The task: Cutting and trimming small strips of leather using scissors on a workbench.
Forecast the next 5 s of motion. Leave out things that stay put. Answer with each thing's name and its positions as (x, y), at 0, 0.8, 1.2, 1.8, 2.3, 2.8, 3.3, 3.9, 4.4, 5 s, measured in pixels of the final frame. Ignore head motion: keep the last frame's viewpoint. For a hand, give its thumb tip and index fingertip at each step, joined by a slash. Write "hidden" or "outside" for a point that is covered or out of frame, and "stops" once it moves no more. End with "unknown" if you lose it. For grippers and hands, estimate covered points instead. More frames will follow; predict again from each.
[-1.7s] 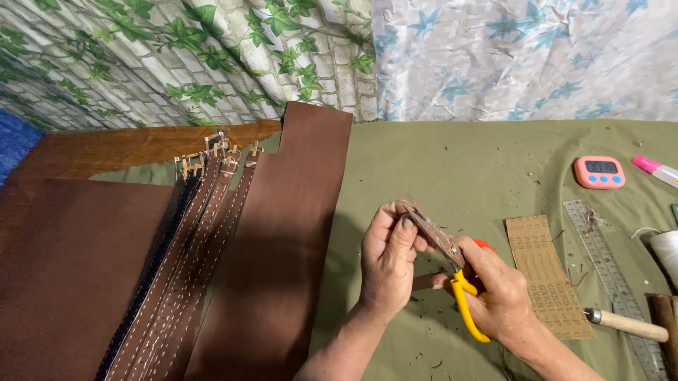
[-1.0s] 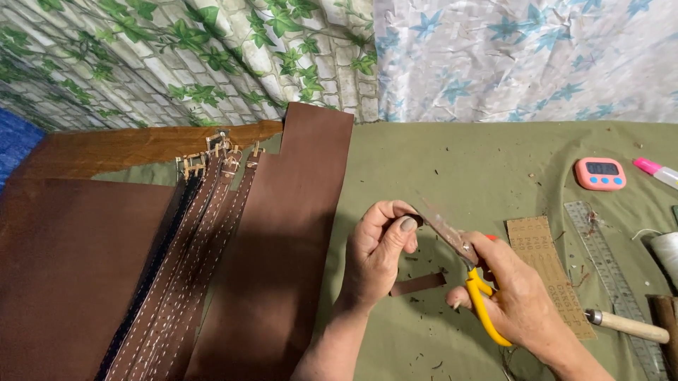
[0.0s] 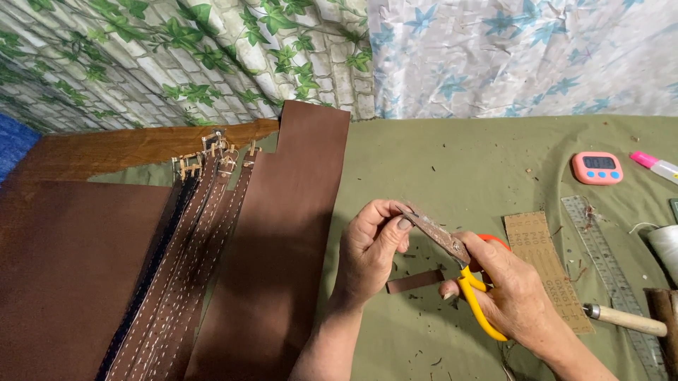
scissors with red and yellow handles: (463, 265) (523, 229) (500, 235) (559, 238) (536, 249) (541, 240) (535, 241) (488, 258) (471, 258) (474, 262)
small round brown leather piece: (407, 219) (436, 227) (476, 256) (494, 250) (464, 237) (471, 245) (482, 250) (440, 229) (407, 225) (407, 228)
left hand: (404, 218)/(412, 217) (432, 224)/(439, 222) (468, 252)/(473, 246) (476, 263)/(474, 239) (459, 241)/(465, 243) (466, 249)/(468, 251) (478, 256)/(477, 257) (435, 230)/(442, 230) (407, 228)/(418, 225) (402, 228)/(413, 228)
right hand: (440, 281)/(457, 261) (491, 257)/(493, 214) (490, 251)/(474, 233) (506, 259)/(525, 221) (493, 266)/(512, 223) (495, 262)/(515, 219) (490, 263)/(506, 225) (459, 290)/(478, 229) (468, 277)/(466, 228) (476, 281)/(469, 231)

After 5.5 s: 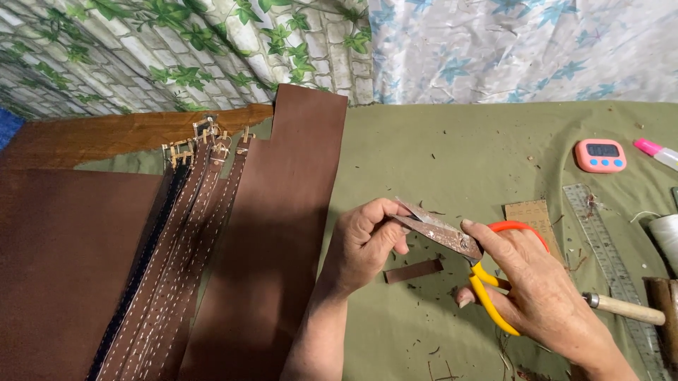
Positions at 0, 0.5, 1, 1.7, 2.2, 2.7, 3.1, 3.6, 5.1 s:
scissors with red and yellow handles: (475, 257) (477, 257) (488, 249) (505, 233) (542, 236) (539, 239) (553, 228) (517, 225) (474, 216)
small round brown leather piece: (405, 222) (408, 222) (417, 219) (478, 256) (485, 251) (479, 246) (473, 239) (462, 238) (430, 261)
dark grey coin: hidden hidden hidden hidden (478, 257) (484, 250) (489, 244) (470, 240) hidden
left hand: (397, 223)/(408, 222) (401, 223)/(413, 223) (411, 218)/(419, 219) (467, 249)/(480, 246) (464, 248)/(472, 238) (474, 249)/(477, 244) (467, 239)/(471, 238) (461, 242)/(454, 238) (422, 264)/(421, 255)
right hand: (479, 277)/(467, 227) (469, 278)/(469, 227) (466, 268)/(472, 224) (485, 260)/(467, 229) (493, 266)/(504, 227) (491, 265)/(509, 221) (502, 252)/(519, 213) (479, 254)/(491, 216) (442, 271)/(442, 263)

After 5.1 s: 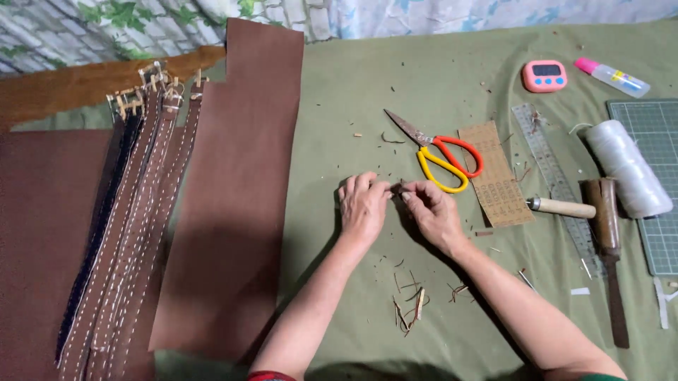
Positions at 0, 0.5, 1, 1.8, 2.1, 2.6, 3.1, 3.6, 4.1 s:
short brown leather strip: hidden (373, 164) (387, 196) (393, 177) (398, 180) stops
small round brown leather piece: (394, 189) hidden hidden (415, 153) (407, 154) (401, 155) (398, 158) hidden hidden
left hand: (388, 194)/(386, 186) (373, 171)/(365, 160) (385, 176)/(385, 172) (385, 162)/(383, 161) (389, 160)/(386, 157) stops
right hand: (405, 196)/(405, 189) (412, 187)/(409, 184) (414, 166)/(412, 159) (416, 155)/(416, 151) (411, 155)/(412, 150) (405, 157)/(407, 155) (404, 161)/(405, 161) (397, 163)/(395, 162) (407, 158)/(403, 155)

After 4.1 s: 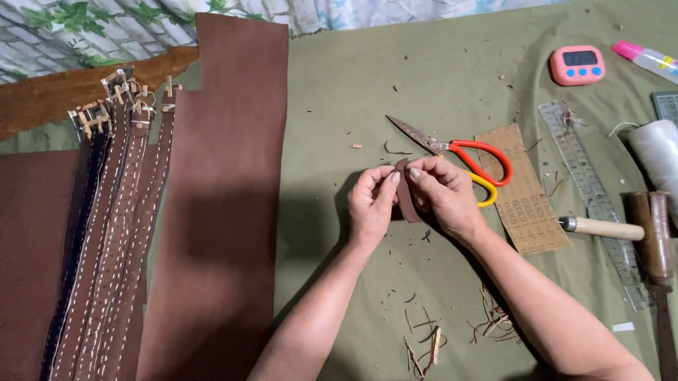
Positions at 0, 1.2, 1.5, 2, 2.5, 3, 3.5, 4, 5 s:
right hand: (414, 173)/(410, 170) (616, 83)/(615, 49) (620, 93)/(619, 61) (605, 96)/(597, 69) (604, 91)/(586, 72) (504, 112)/(499, 94) (399, 179)/(396, 160) (415, 164)/(411, 163) (405, 173)/(408, 164)

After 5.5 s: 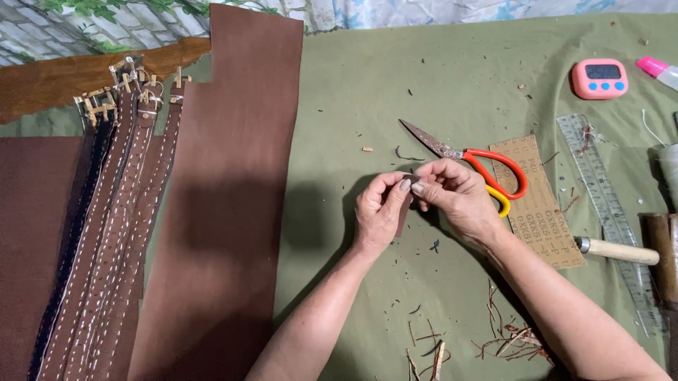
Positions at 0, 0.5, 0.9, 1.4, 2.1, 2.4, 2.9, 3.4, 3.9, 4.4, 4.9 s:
scissors with red and yellow handles: (460, 157) (460, 157) (460, 157) (460, 157) (456, 165) (453, 167) (452, 169) (530, 226) (507, 275) (503, 223) (514, 231)
short brown leather strip: (406, 205) (413, 188) (421, 189) (443, 216) (454, 277) (454, 277) (454, 277) (414, 234) (410, 279) (405, 279) (385, 272)
small round brown leather piece: (418, 177) (419, 175) (433, 164) (435, 182) (437, 209) (438, 221) (438, 221) (438, 221) (438, 221) (438, 221) hidden
left hand: (404, 180)/(407, 177) (423, 186)/(419, 177) (426, 191)/(419, 182) (376, 169)/(378, 157) (441, 253)/(463, 235) (387, 141)/(387, 124) (463, 243)/(437, 230) (412, 226)/(405, 219) (402, 273)/(397, 268) (399, 278)/(388, 273) (396, 270)/(392, 267)
right hand: (411, 187)/(415, 174) (422, 170)/(420, 165) (434, 162)/(433, 161) (429, 179)/(424, 174) (475, 194)/(468, 152) (477, 188)/(481, 147) (469, 202)/(473, 164) (507, 274)/(509, 216) (491, 299)/(504, 255) (516, 235)/(513, 221) (436, 227)/(441, 221)

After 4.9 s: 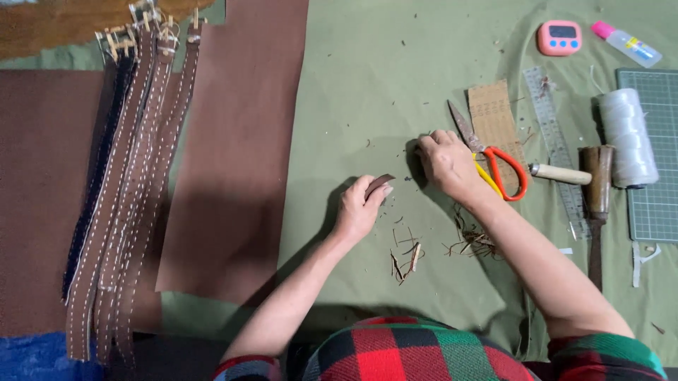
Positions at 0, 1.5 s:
short brown leather strip: (377, 184) (391, 209)
left hand: (386, 188)/(383, 187) (410, 225)/(401, 195)
right hand: (420, 157)/(424, 154) (417, 209)/(406, 197)

